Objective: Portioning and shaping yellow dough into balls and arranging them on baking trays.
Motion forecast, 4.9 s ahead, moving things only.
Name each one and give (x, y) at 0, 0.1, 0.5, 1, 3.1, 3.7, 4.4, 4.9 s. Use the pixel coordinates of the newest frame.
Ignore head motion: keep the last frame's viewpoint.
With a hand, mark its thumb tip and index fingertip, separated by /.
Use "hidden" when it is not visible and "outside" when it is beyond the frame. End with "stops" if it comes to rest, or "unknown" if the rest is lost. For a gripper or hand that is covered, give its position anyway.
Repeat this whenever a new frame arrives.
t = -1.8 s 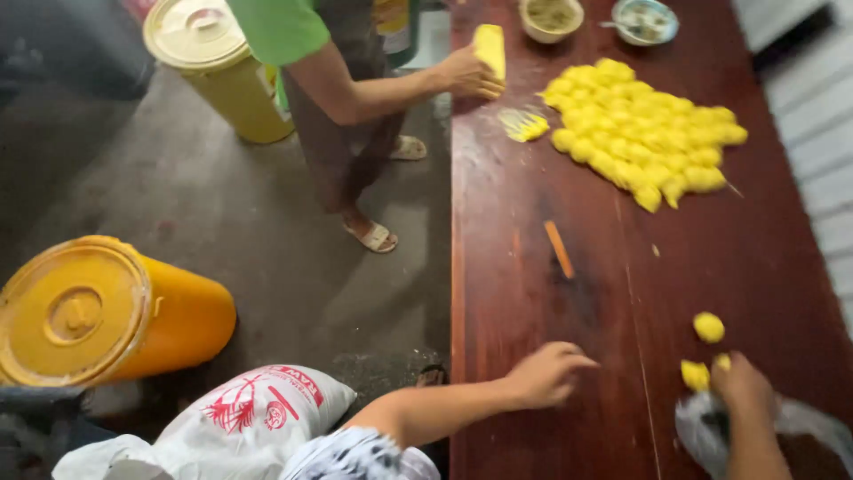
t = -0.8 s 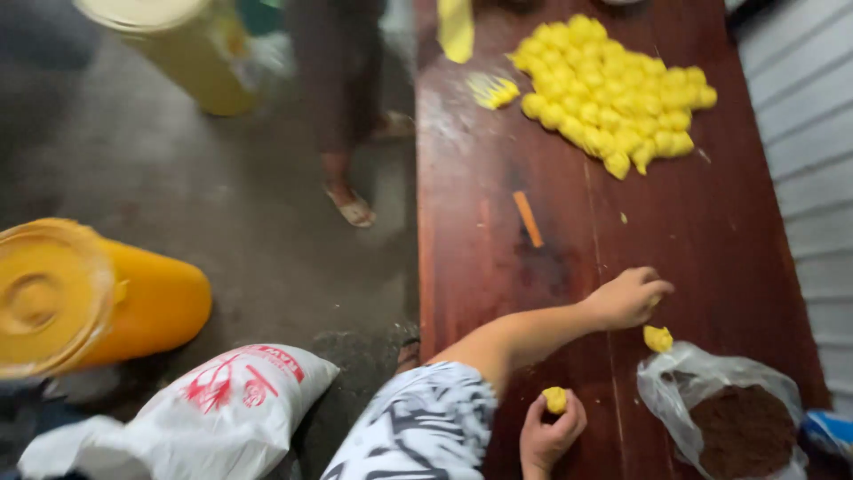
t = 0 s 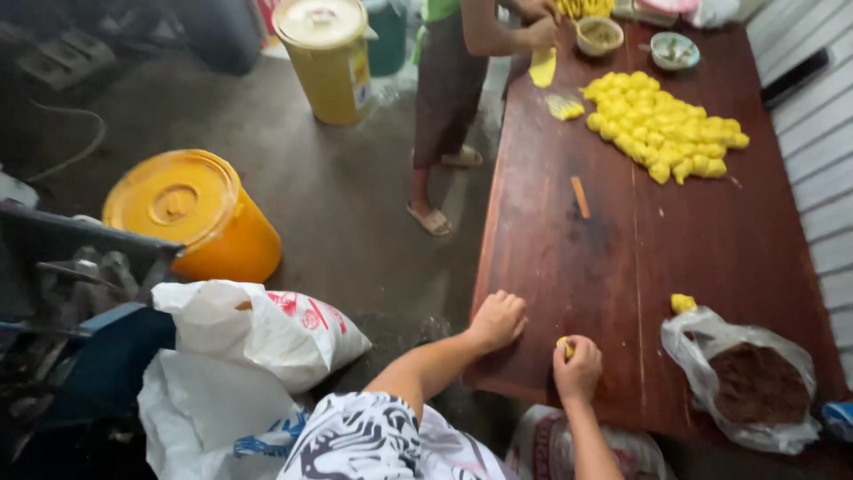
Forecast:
yellow dough ball: (565, 348) (565, 351) hidden hidden hidden hidden (587, 361) hidden
left hand: (525, 325)/(525, 312) (524, 325)/(530, 311) (557, 303)/(558, 295) (546, 306)/(541, 304) (523, 310)/(525, 305) (546, 294)/(544, 287) (523, 293)/(526, 287) (535, 289)/(536, 283)
right hand: (561, 348)/(572, 341) (563, 348)/(573, 341) (578, 312)/(586, 316) (578, 326)/(583, 329) (591, 326)/(597, 326) (579, 326)/(584, 325) (576, 347)/(583, 343) (574, 339)/(581, 334)

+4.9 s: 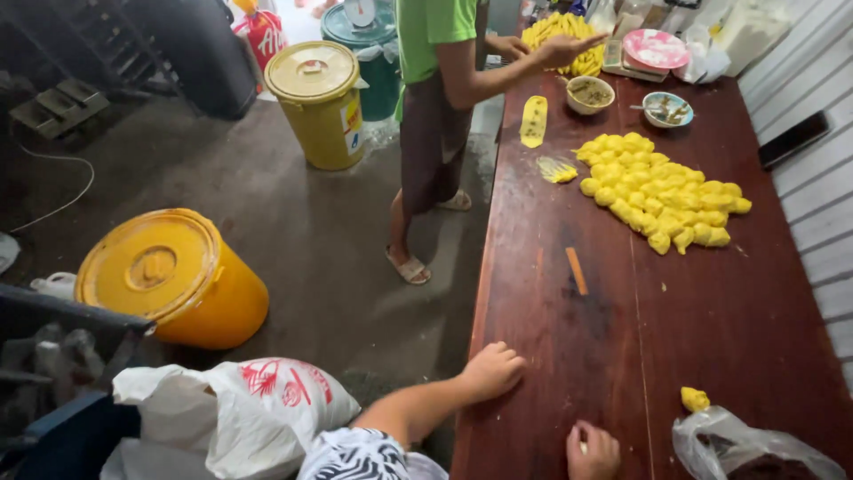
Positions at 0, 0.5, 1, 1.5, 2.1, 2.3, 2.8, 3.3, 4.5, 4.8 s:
yellow dough ball: hidden hidden hidden hidden hidden hidden (560, 447) (571, 462) (561, 441) (562, 449)
yellow dough ball: hidden hidden hidden hidden hidden hidden hidden hidden (521, 387) (509, 442)
left hand: (522, 382)/(524, 376) (532, 400)/(535, 390) (530, 404)/(534, 395) (516, 412)/(521, 403) (530, 397)/(531, 388) (520, 414)/(527, 404) (510, 409)/(535, 392) (513, 405)/(534, 399) (522, 396)/(527, 388) (511, 449)/(522, 426)
right hand: (568, 429)/(575, 423) (567, 420)/(573, 420) (555, 419)/(560, 415) (545, 434)/(549, 425) (555, 416)/(560, 412) (540, 434)/(547, 423) (554, 453)/(564, 431) (563, 466)/(575, 446) (566, 463)/(590, 455) (561, 470)/(584, 459)

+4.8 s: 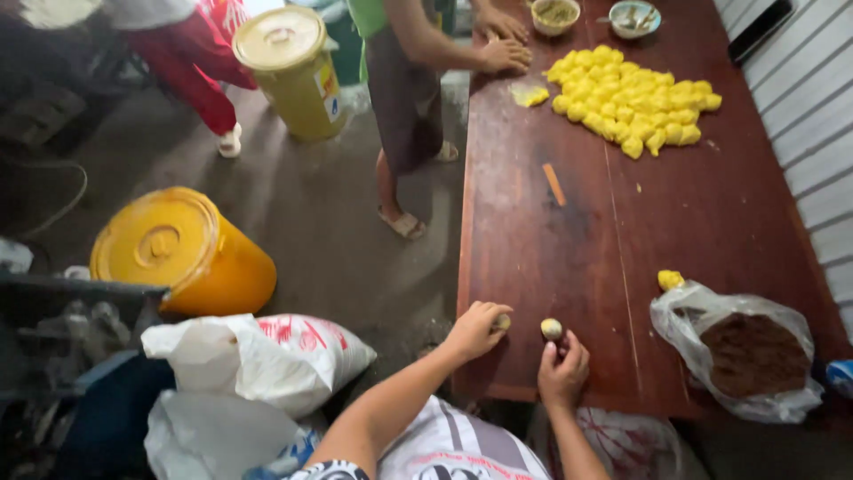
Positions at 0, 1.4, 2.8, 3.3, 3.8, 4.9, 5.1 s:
yellow dough ball: (550, 328) (565, 333) (555, 327) (548, 428) outside outside outside
yellow dough ball: (500, 323) (503, 303) (491, 310) (509, 374) outside outside outside
left hand: (502, 329)/(510, 307) (505, 316)/(518, 287) (493, 319)/(501, 289) (503, 381)/(518, 374) outside outside outside
right hand: (551, 345)/(570, 333) (561, 336)/(580, 329) (539, 327)/(564, 308) (543, 426)/(563, 423) outside outside outside

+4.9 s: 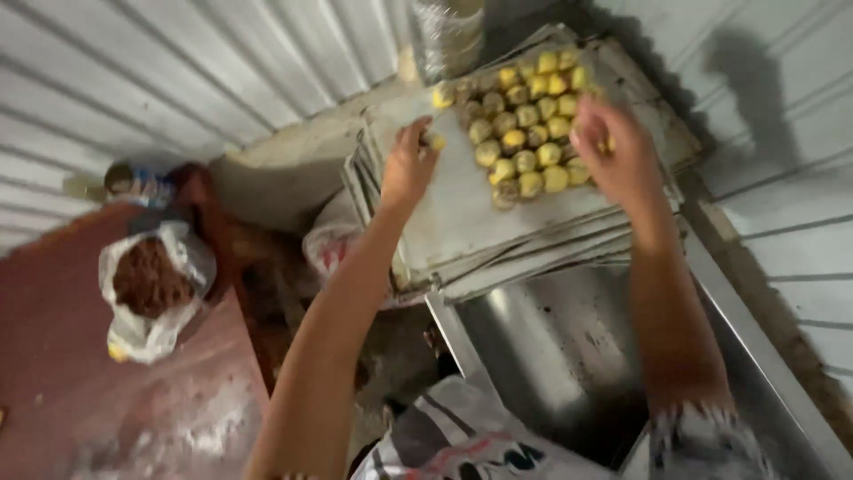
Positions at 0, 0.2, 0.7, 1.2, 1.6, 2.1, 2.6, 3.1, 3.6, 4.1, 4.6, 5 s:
yellow dough ball: (433, 141) (446, 124) (438, 134) hidden hidden hidden hidden hidden hidden hidden hidden hidden
yellow dough ball: (117, 353) (117, 353) (117, 353) (117, 353) (117, 353) (142, 352) (186, 470) (191, 458) (210, 433) (187, 435) hidden hidden
left hand: (431, 157)/(428, 126) (441, 136)/(437, 94) (440, 161)/(411, 128) (204, 471)/outside outside outside outside outside stops
right hand: (575, 142)/(582, 128) (632, 217)/(638, 197) (627, 236)/(629, 222) (265, 414)/(249, 412) (141, 447)/(132, 439) (149, 354)/(129, 348) (201, 473)/(177, 477) (199, 457)/(184, 456) (212, 434)/(200, 426) (158, 429)/(161, 422) (171, 433)/(178, 424) (169, 444)/(169, 435)

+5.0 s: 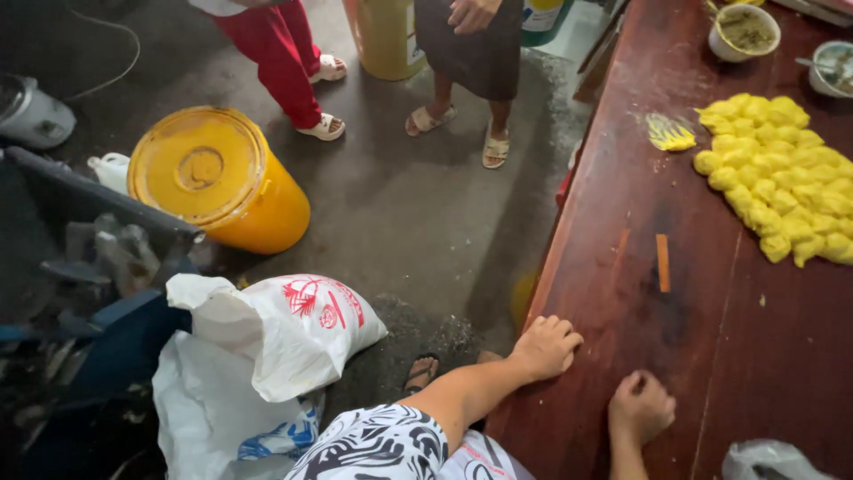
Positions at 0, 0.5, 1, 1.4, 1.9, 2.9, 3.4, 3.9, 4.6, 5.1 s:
right hand: (632, 373)/(638, 375) (632, 390)/(638, 393) (629, 372)/(634, 368) (623, 391)/(629, 390) (607, 402)/(611, 400) (604, 385)/(611, 383) (583, 399)/(589, 395) (587, 393)/(593, 385) (587, 379)/(595, 375) (571, 388)/(577, 385)

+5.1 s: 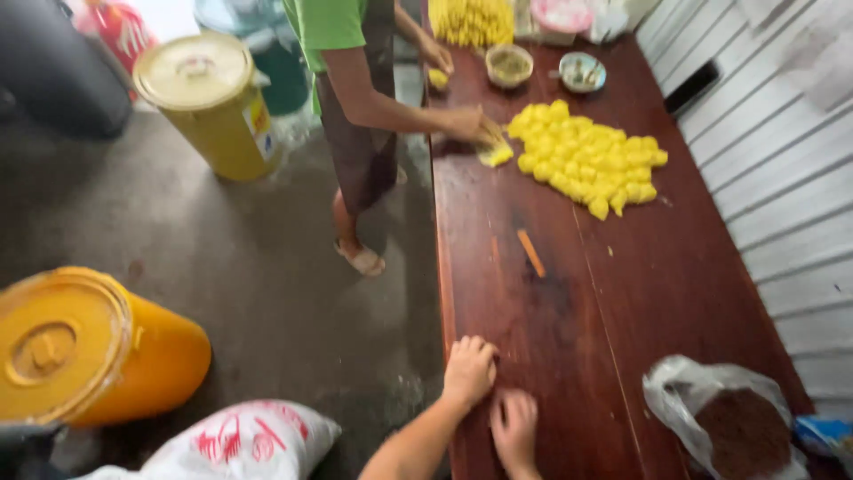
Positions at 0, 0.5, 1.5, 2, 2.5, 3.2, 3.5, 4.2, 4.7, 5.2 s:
yellow dough ball: hidden (530, 417) outside hidden hidden hidden hidden hidden hidden hidden
yellow dough piece: hidden hidden hidden hidden hidden hidden hidden hidden (632, 143) (658, 119)
right hand: (508, 392)/(511, 386) (521, 436)/(526, 417) outside unknown

